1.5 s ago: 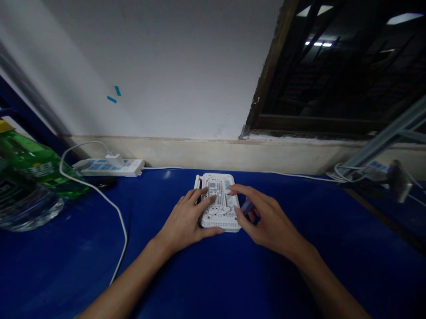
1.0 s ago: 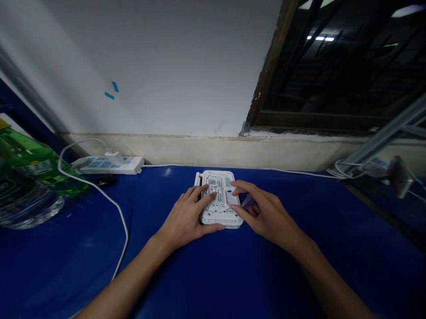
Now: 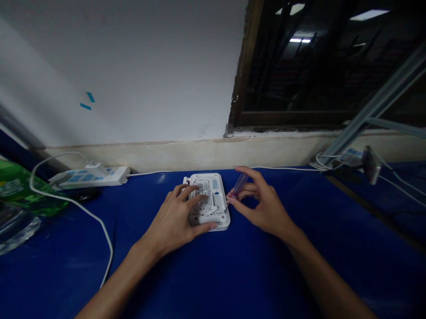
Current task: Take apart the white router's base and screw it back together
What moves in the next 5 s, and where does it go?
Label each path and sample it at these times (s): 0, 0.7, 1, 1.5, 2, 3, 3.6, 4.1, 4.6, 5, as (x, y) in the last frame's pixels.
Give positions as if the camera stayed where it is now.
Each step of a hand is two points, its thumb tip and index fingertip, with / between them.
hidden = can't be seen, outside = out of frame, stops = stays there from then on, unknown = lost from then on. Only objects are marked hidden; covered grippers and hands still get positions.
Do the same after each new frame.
purple and red screwdriver: (235, 191) (265, 177) (264, 179) (264, 178) (263, 179) (261, 181) (261, 182) (261, 182) (260, 182) (252, 182)
left hand: (215, 225)/(209, 197) (235, 199)/(241, 204) (234, 200)/(241, 203) (233, 197)/(237, 203) (234, 202)/(239, 206) (233, 202)/(242, 203) (235, 205)/(246, 203) (237, 204)/(248, 205) (227, 208)/(219, 179) (206, 228)/(214, 189)
right hand: (232, 199)/(234, 168) (256, 182)/(265, 160) (257, 184)/(264, 162) (257, 184)/(263, 162) (256, 185)/(262, 162) (255, 188)/(259, 165) (256, 188)/(259, 165) (255, 188)/(259, 165) (251, 185)/(264, 174) (244, 185)/(260, 175)

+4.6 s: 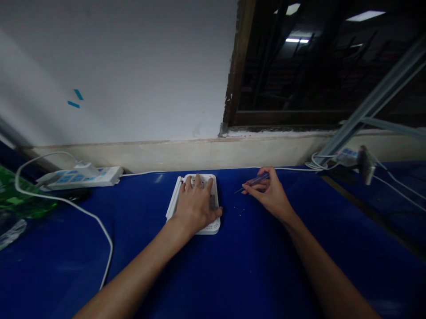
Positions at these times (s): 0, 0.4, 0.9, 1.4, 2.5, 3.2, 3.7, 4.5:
purple and red screwdriver: (253, 183) (245, 183) (234, 188) (221, 193) (226, 195) (210, 207) (210, 210) (238, 199)
left hand: (220, 209)/(212, 179) (198, 230)/(206, 189) (206, 244)/(208, 189) (197, 203)/(202, 203) (196, 204)/(216, 187) (202, 209)/(210, 187) (200, 212)/(207, 192) (208, 218)/(203, 189)
right hand: (244, 185)/(258, 175) (236, 186)/(253, 176) (224, 192)/(242, 181) (219, 191)/(233, 187) (223, 197)/(218, 192) (215, 211)/(207, 206) (215, 211)/(207, 206) (232, 202)/(232, 200)

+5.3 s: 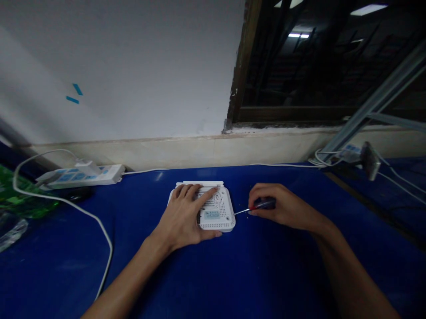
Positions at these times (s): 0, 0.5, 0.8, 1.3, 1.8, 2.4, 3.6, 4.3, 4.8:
white router body: (202, 208) (206, 205) (202, 211) (200, 213) (207, 213) (200, 208) (196, 202) (197, 215) (198, 215)
white vented router base cover: (202, 206) (207, 203) (203, 209) (201, 212) (208, 213) (200, 207) (197, 200) (197, 214) (199, 214)
purple and red screwdriver: (256, 206) (250, 201) (256, 197) (251, 200) (238, 199) (253, 208) (248, 201) stops
left hand: (219, 236)/(216, 188) (220, 233)/(214, 183) (215, 239)/(214, 187) (211, 243)/(218, 191) (218, 242)/(221, 190) (214, 235)/(213, 184) (214, 225)/(210, 176) (208, 246)/(217, 193) (211, 244)/(220, 192)
right hand: (251, 212)/(251, 211) (245, 209)/(242, 203) (248, 202)/(247, 200) (247, 201)/(242, 201) (236, 206)/(234, 201) (246, 214)/(244, 212) (241, 206)/(238, 203) (243, 207)/(240, 207) (245, 203)/(241, 205)

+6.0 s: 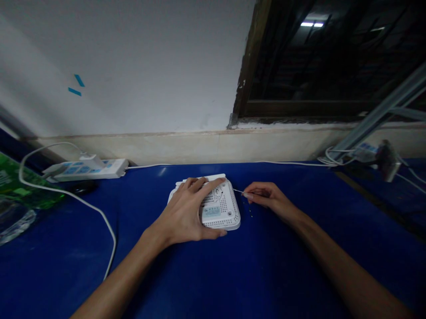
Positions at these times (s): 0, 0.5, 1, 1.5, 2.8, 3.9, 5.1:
white router body: (206, 206) (204, 200) (200, 200) (203, 201) (203, 197) (211, 203) (205, 211)
white vented router base cover: (206, 204) (205, 199) (202, 198) (206, 199) (206, 194) (212, 198) (204, 190)
purple and red screwdriver: (251, 194) (254, 191) (254, 191) (237, 219) (226, 225) (252, 193) hidden
left hand: (221, 233)/(224, 179) (229, 222)/(224, 173) (209, 231)/(201, 186) (215, 241)/(203, 187) (207, 225)/(203, 180) (200, 227)/(210, 180) (196, 213)/(194, 174)
right hand: (244, 196)/(243, 196) (246, 192)/(247, 195) (248, 192)/(244, 188) (234, 221)/(227, 222) (226, 226)/(223, 231) (245, 193)/(245, 187) (233, 203)/(223, 184)

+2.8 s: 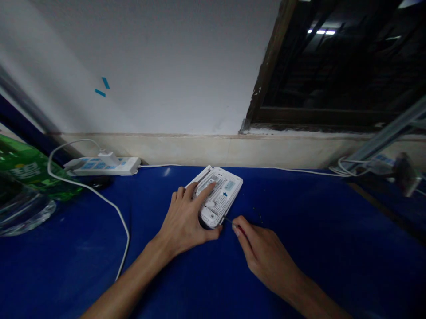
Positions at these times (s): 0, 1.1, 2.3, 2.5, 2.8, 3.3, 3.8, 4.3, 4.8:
white router body: (214, 199) (224, 205) (219, 213) (218, 212) (218, 211) (217, 209) (215, 210) (220, 221) (216, 232)
white vented router base cover: (217, 197) (224, 201) (217, 193) (219, 192) (210, 184) (195, 174) (186, 176) (189, 195) (192, 200)
purple and red screwdriver: (240, 229) (263, 198) hidden hidden hidden hidden hidden hidden (247, 193)
blue fiber connector with white cable: hidden hidden hidden hidden hidden hidden (200, 173) (200, 173) (195, 184)
left hand: (218, 227)/(215, 183) (211, 228)/(222, 183) (209, 215)/(209, 176) (199, 199)/(205, 179) (188, 182)/(194, 175) (177, 175)/(179, 169) (175, 170)/(174, 163) (178, 181)/(172, 175) (179, 184)/(178, 180)
right hand: (236, 229)/(233, 234) (255, 198)/(255, 192) (245, 208)/(235, 187) (244, 204)/(237, 187) (236, 196)/(226, 179) (228, 189)/(229, 171) (226, 187)/(225, 165) (229, 204)/(222, 178) (209, 190)/(204, 187)

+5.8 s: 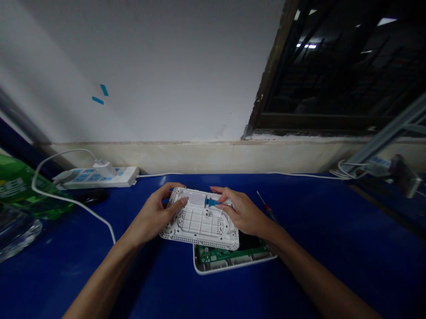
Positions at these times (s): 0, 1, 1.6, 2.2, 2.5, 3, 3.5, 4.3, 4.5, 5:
white vented router base cover: (200, 218) (204, 219) (203, 220) (203, 220) (203, 220) (201, 215) (204, 212) (195, 206) (191, 200) (200, 196)
blue fiber connector with white cable: (217, 203) (214, 205) (215, 204) (219, 205) (219, 205) (216, 199) (218, 197) (222, 192) (230, 188) (242, 259)
left hand: (189, 198)/(186, 189) (188, 197)/(187, 189) (189, 197)/(187, 188) (190, 197)/(187, 186) (189, 197)/(187, 186) (187, 195)/(184, 184) (188, 194)/(185, 184) (180, 190)/(176, 179) (177, 185)/(171, 176) (182, 186)/(170, 173)
right hand: (221, 205)/(215, 202) (217, 207)/(218, 201) (218, 204)/(218, 205) (222, 206)/(219, 206) (222, 205)/(218, 204) (217, 201)/(210, 195) (221, 200)/(217, 202) (226, 195)/(220, 191) (234, 192)/(232, 190) (243, 199)/(238, 188)

